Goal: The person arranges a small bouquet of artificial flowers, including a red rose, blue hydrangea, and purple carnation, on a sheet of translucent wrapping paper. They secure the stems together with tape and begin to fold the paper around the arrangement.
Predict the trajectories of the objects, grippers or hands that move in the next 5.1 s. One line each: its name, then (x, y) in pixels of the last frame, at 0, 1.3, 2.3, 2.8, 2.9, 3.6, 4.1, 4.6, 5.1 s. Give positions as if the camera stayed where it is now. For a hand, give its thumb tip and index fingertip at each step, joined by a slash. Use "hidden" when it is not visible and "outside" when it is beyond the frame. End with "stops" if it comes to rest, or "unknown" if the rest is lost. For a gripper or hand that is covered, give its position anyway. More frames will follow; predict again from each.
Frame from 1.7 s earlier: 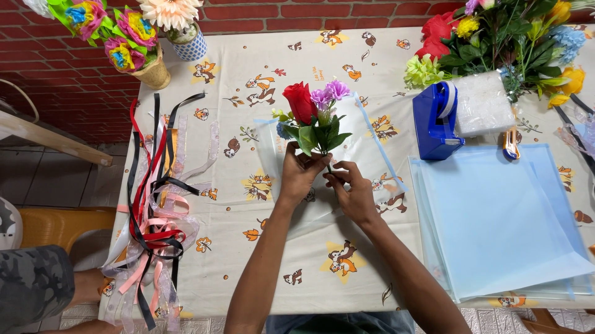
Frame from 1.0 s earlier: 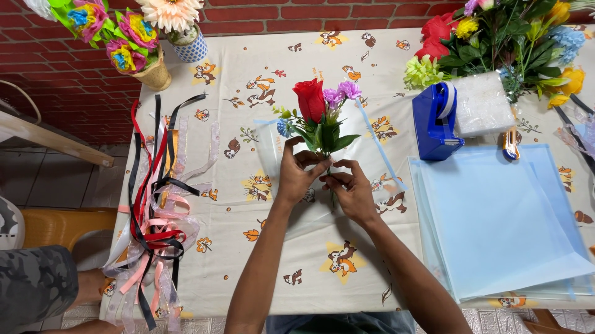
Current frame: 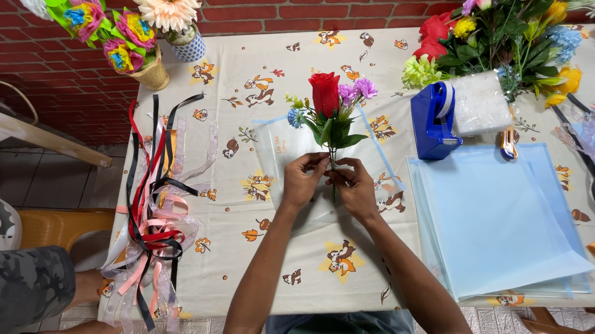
small bouquet with red rose: (331, 125) (329, 127) (327, 126) (328, 128) (327, 129) (324, 130) (322, 131) (322, 134) (317, 131)
left hand: (329, 159)/(329, 156) (331, 166)/(329, 158) (330, 164)/(325, 155) (332, 166)/(327, 156) (333, 167)/(328, 157) (330, 169)/(315, 152) (325, 167)/(308, 149) stops
right hand: (331, 176)/(336, 163) (330, 177)/(333, 164) (330, 176)/(332, 164) (329, 177)/(332, 165) (329, 177)/(332, 166) (330, 176)/(332, 168) (330, 175)/(328, 165) (328, 178)/(327, 167) (327, 176)/(326, 171)

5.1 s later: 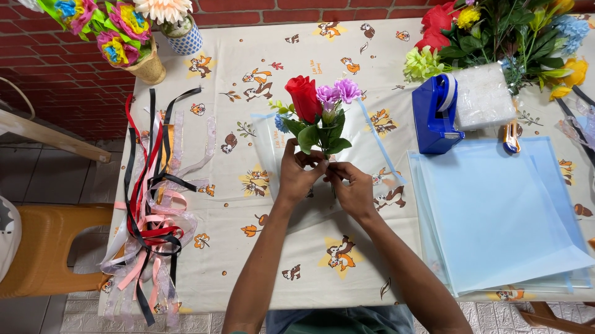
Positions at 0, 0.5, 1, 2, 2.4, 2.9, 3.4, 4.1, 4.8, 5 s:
left hand: (327, 165)/(310, 145) (322, 162)/(309, 143) (331, 165)/(310, 145) (335, 162)/(314, 149) (328, 157)/(330, 155) (332, 164)/(332, 160) stops

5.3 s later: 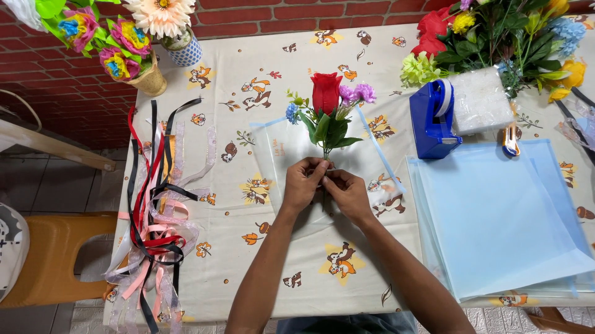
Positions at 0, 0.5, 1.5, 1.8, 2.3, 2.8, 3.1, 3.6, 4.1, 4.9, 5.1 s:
small bouquet with red rose: (327, 125) (319, 126) (311, 125) (309, 123) (319, 124) (318, 122) (317, 124) (321, 124) (320, 131) stops
left hand: (328, 161)/(328, 163) (326, 161)/(327, 163) (321, 159)/(321, 159) (320, 157)/(319, 158) (328, 162)/(327, 161) (323, 159)/(322, 160) (323, 160)/(321, 160) (326, 167)/(322, 158) (326, 173)/(321, 161) (320, 171)/(313, 151) (319, 169)/(313, 151)

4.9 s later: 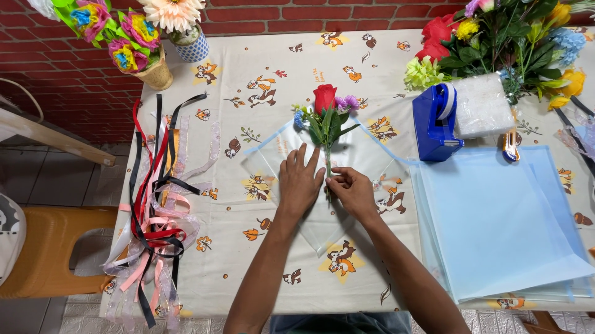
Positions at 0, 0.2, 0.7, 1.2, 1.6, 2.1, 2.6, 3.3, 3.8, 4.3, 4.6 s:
small bouquet with red rose: (326, 127) (325, 128) (323, 128) (322, 141) (324, 141) (324, 131) stops
right hand: (326, 181)/(331, 171) (324, 182)/(329, 172) (328, 180)/(331, 170) (321, 195)/(324, 185) (320, 196)/(322, 184) (323, 187)/(325, 168) (323, 186)/(326, 169) (320, 193)/(323, 172) (320, 193)/(324, 171) stops

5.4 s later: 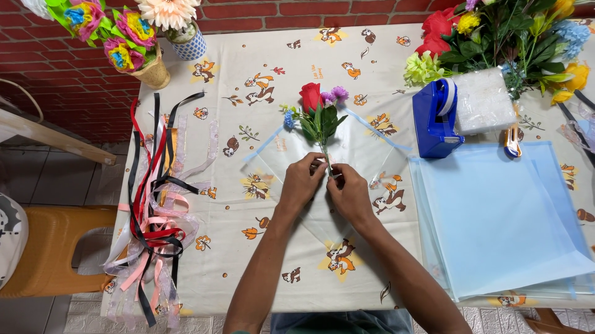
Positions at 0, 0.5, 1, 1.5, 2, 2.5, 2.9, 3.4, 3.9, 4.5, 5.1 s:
left hand: (326, 164)/(325, 156) (327, 167)/(318, 156) (327, 170)/(316, 160) (326, 170)/(319, 161) (324, 171)/(325, 162) (324, 171)/(324, 158) (323, 172)/(325, 156) (326, 171)/(325, 150) (324, 171)/(324, 151) (322, 174)/(324, 150) (324, 180)/(325, 149)
right hand: (332, 178)/(334, 167) (324, 179)/(329, 173) (326, 185)/(330, 177) (323, 186)/(328, 180) (321, 185)/(324, 183) (325, 184)/(328, 180) (323, 185)/(327, 180) (320, 186)/(324, 181) (321, 185)/(324, 180) (322, 184)/(326, 184) (328, 186)/(327, 184)

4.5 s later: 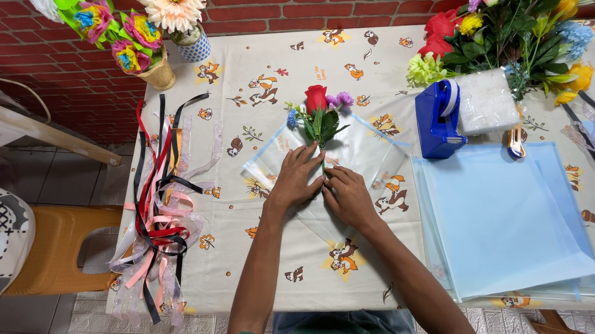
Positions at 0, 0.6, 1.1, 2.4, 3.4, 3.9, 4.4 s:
left hand: (323, 178)/(325, 154) (325, 184)/(325, 153) (328, 186)/(327, 152) (331, 194)/(325, 152) stops
right hand: (322, 188)/(326, 188) (328, 190)/(328, 188) (328, 191)/(328, 187) (331, 189)/(329, 186) (332, 188)/(329, 185) (332, 184)/(330, 181) (420, 124)/(415, 126)

